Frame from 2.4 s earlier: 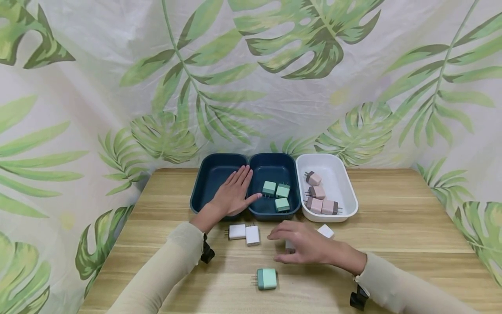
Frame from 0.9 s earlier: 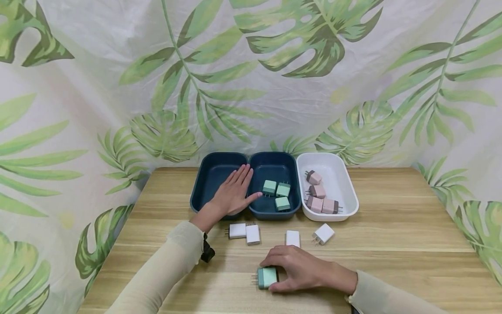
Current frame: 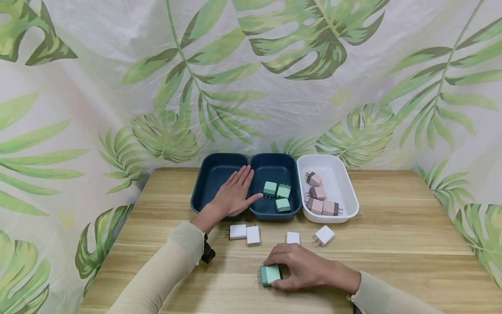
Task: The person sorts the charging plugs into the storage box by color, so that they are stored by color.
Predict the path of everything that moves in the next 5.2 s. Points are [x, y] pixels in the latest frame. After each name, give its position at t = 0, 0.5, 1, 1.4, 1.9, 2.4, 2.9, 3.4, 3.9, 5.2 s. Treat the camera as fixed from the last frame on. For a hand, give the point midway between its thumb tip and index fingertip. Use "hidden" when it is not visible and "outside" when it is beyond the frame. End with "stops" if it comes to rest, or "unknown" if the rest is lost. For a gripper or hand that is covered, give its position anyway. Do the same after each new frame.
green charging plug: [270, 276] [273, 264] [277, 245] [280, 230] [284, 213] [285, 201] [286, 188] [286, 177] [287, 172] [279, 170]
right hand: [258, 274] [261, 263] [266, 244] [269, 230] [272, 214] [275, 199] [275, 187] [276, 177] [276, 171] [277, 168]

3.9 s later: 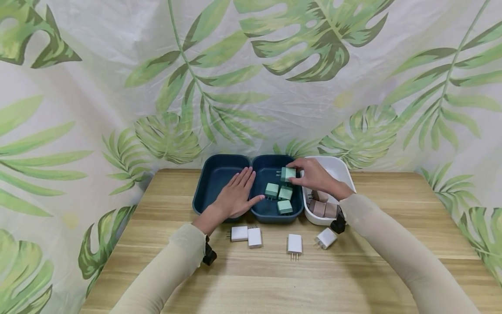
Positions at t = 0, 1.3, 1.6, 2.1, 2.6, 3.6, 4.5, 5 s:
left hand: [250, 184] [249, 184] [249, 184] [249, 183] [235, 178] [204, 182] [202, 185] unknown
right hand: [278, 173] [279, 170] [281, 172] [288, 180] [297, 191] [319, 228] [316, 241] [316, 242]

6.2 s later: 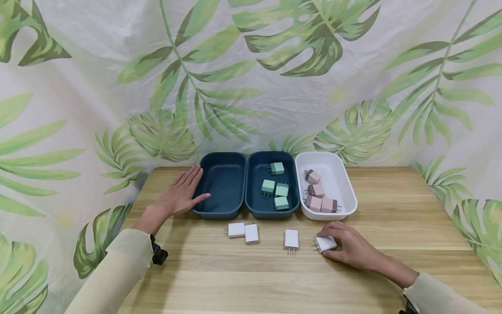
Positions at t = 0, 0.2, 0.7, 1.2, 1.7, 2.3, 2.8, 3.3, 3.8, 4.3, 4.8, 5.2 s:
white charging plug: [325, 243] [326, 243] [325, 243] [317, 236] [304, 217] [283, 201] [267, 191] [255, 182] [246, 178] [239, 177] [232, 178] [231, 179]
right hand: [310, 243] [310, 243] [308, 243] [301, 236] [288, 219] [267, 202] [252, 193] [241, 183] [232, 179] [226, 178] [218, 179] [218, 179]

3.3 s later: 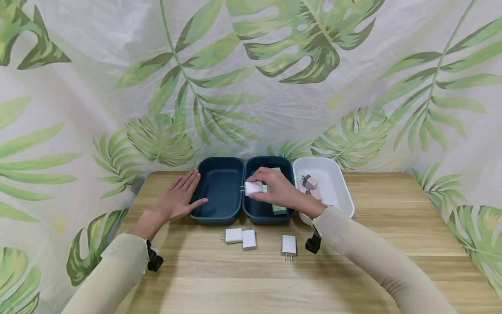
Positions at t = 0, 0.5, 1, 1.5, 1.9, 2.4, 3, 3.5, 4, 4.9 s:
white charging plug: [253, 188] [244, 183] [237, 182] [230, 183] [229, 184] [230, 200] stops
right hand: [239, 188] [230, 184] [224, 183] [216, 184] [216, 184] [219, 183] [224, 188] [231, 197] [244, 208] [271, 237]

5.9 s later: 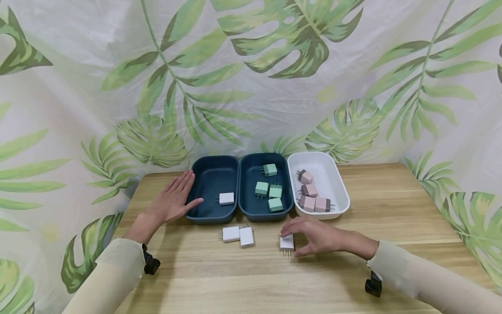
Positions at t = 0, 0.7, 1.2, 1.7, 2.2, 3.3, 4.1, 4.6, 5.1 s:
white charging plug: [286, 242] [287, 243] [288, 249] [288, 250] [287, 251] [270, 236] [255, 218] [247, 206] [240, 197]
right hand: [277, 245] [278, 244] [277, 249] [275, 252] [274, 253] [258, 238] [242, 219] [234, 208] [228, 198]

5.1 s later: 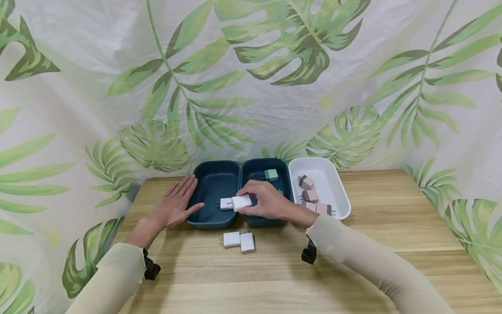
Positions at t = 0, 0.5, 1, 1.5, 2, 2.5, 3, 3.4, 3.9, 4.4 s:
white charging plug: [242, 202] [236, 192] [231, 188] [229, 186] [228, 183] [216, 187] stops
right hand: [229, 203] [224, 194] [219, 189] [216, 186] [216, 184] [218, 183] [218, 185] [221, 190] [225, 196] [230, 208]

